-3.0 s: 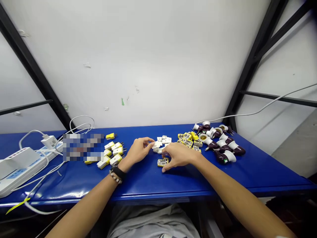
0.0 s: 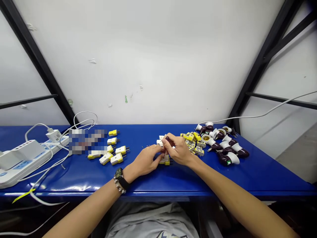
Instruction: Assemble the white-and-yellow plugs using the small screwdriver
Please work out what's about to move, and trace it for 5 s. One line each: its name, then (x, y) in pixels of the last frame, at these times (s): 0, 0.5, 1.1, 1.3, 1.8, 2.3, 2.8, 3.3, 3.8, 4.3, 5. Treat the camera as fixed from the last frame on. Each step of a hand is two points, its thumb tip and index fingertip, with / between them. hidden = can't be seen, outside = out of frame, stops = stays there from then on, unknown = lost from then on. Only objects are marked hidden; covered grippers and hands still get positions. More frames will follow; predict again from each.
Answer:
left hand: (163, 157)/(167, 155) (164, 152)/(165, 157) (164, 153)/(167, 155) (166, 152)/(166, 153) (167, 152)/(168, 151) (167, 153)/(165, 155) (165, 158)/(165, 151) (162, 163)/(161, 155) (160, 161)/(160, 155) (159, 157)/(160, 153) (161, 162)/(162, 156)
right hand: (162, 140)/(164, 146) (163, 138)/(161, 137) (164, 137)/(158, 135) (162, 140)/(157, 135) (163, 139)/(158, 134) (160, 141)/(157, 132) (166, 133)/(164, 129) (169, 130)/(167, 128) (161, 141)/(160, 144) (163, 166)/(163, 157) (166, 165)/(164, 158)

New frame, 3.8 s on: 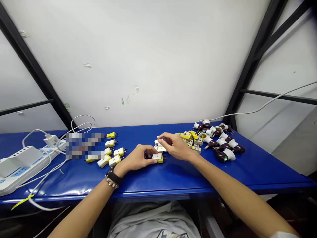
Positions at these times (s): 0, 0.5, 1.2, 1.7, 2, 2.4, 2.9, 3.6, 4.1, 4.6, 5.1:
small screwdriver: (162, 142) hidden hidden (167, 145) (163, 146) (163, 145) (161, 144) (162, 144) (170, 133) hidden hidden
white plug cover: hidden hidden hidden hidden hidden hidden hidden hidden hidden (155, 150) (148, 149)
left hand: (158, 161)/(159, 155) (158, 157)/(159, 153) (159, 161)/(160, 156) (160, 162)/(159, 156) (160, 161)/(160, 156) (160, 161)/(160, 157) (160, 161)/(160, 157) (160, 161)/(160, 157) (160, 161)/(160, 156) (156, 151)/(157, 150) (146, 146)/(146, 151)
right hand: (158, 141)/(158, 143) (161, 165)/(161, 157) (164, 165)/(162, 158) (165, 130)/(165, 138) (161, 136)/(162, 143) (160, 137)/(159, 141) (159, 139)/(155, 136) (160, 137)/(154, 133) (169, 129)/(162, 126) (161, 165)/(161, 152) (162, 167)/(163, 155)

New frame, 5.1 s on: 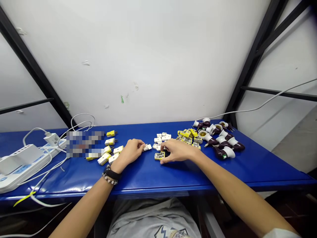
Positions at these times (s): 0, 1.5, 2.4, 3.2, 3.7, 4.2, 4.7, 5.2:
white-and-yellow plug: (113, 158) (115, 157) (161, 158) stops
left hand: (145, 144)/(146, 149) (121, 156)/(120, 147) (165, 163)/(161, 155) (163, 152)/(165, 155) (163, 152)/(161, 156) (163, 150)/(163, 153) stops
right hand: (161, 164)/(162, 153) (185, 121)/(182, 123) (165, 132)/(161, 134) (157, 138)/(159, 135) (157, 138)/(152, 137) (158, 137)/(155, 137) (157, 138)/(154, 132) (157, 138)/(153, 133)

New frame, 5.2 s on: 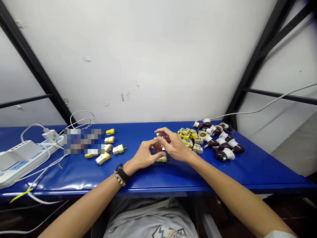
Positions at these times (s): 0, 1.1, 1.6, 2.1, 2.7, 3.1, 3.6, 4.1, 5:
small screwdriver: (161, 141) (168, 137) (165, 135) hidden hidden hidden hidden hidden (181, 122)
white-and-yellow plug: (161, 157) (162, 156) (162, 157) (162, 157) (183, 127) (183, 129) (177, 133) hidden hidden
white plug cover: hidden (158, 152) (147, 145) (157, 140) hidden hidden hidden hidden hidden
left hand: (164, 151)/(162, 151) (159, 153)/(159, 150) (148, 141)/(148, 144) (154, 139)/(156, 138) (154, 150)/(152, 147) (152, 147)/(151, 148) (147, 144)/(146, 145) (148, 144)/(147, 145) (121, 151)/(121, 146)
right hand: (158, 138)/(154, 133) (169, 124)/(168, 126) (164, 132)/(162, 133) (165, 166)/(166, 156) (185, 130)/(187, 129) (184, 129)/(185, 127) (178, 133)/(176, 129) (175, 133)/(176, 133) (175, 119)/(172, 120)

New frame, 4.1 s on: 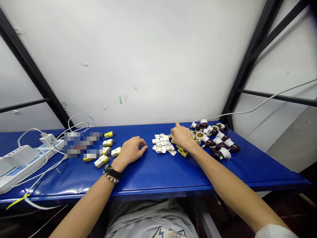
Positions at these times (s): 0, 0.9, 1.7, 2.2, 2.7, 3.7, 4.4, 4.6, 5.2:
small screwdriver: hidden (177, 123) (163, 143) (160, 145) (161, 141) (159, 141) (159, 143) (159, 142) (159, 140)
white-and-yellow plug: (116, 152) (117, 151) (161, 158) (158, 157) stops
left hand: (146, 146)/(145, 147) (119, 153)/(119, 148) (159, 161)/(158, 156) (157, 161)/(157, 156) (160, 150)/(162, 155) (160, 150)/(161, 152) (161, 149)/(161, 151) (163, 149)/(159, 149) (160, 148)/(158, 151)
right hand: (173, 134)/(173, 134) (172, 120)/(169, 121) (163, 127)/(163, 134) (156, 136)/(156, 140) (155, 136)/(156, 135) (156, 135)/(152, 134) (156, 138)/(151, 137) (155, 137)/(153, 134) (155, 137)/(151, 131)

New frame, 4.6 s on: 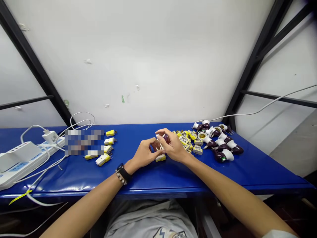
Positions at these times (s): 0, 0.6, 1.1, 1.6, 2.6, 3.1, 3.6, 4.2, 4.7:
small screwdriver: (161, 142) (161, 140) (162, 141) (172, 131) hidden hidden hidden (165, 144) (162, 144)
white-and-yellow plug: (160, 157) (160, 156) (160, 156) (159, 156) (174, 138) hidden hidden hidden hidden
white-and-yellow plug: (109, 141) (109, 141) (109, 141) (109, 141) (109, 141) (109, 141) (116, 139) (162, 157) (162, 156)
left hand: (165, 150)/(161, 149) (162, 148)/(160, 151) (160, 152)/(159, 151) (143, 144)/(147, 144) (157, 144)/(157, 141) (134, 136)/(131, 129) (117, 138)/(118, 138) (161, 159)/(163, 155) (161, 152)/(164, 153)
right hand: (158, 137)/(155, 134) (157, 137)/(154, 131) (161, 132)/(158, 131) (167, 128)/(164, 129) (173, 141)/(173, 136) (182, 130)/(181, 128) (179, 120)/(179, 123) (162, 134)/(164, 139) (158, 138)/(161, 144)

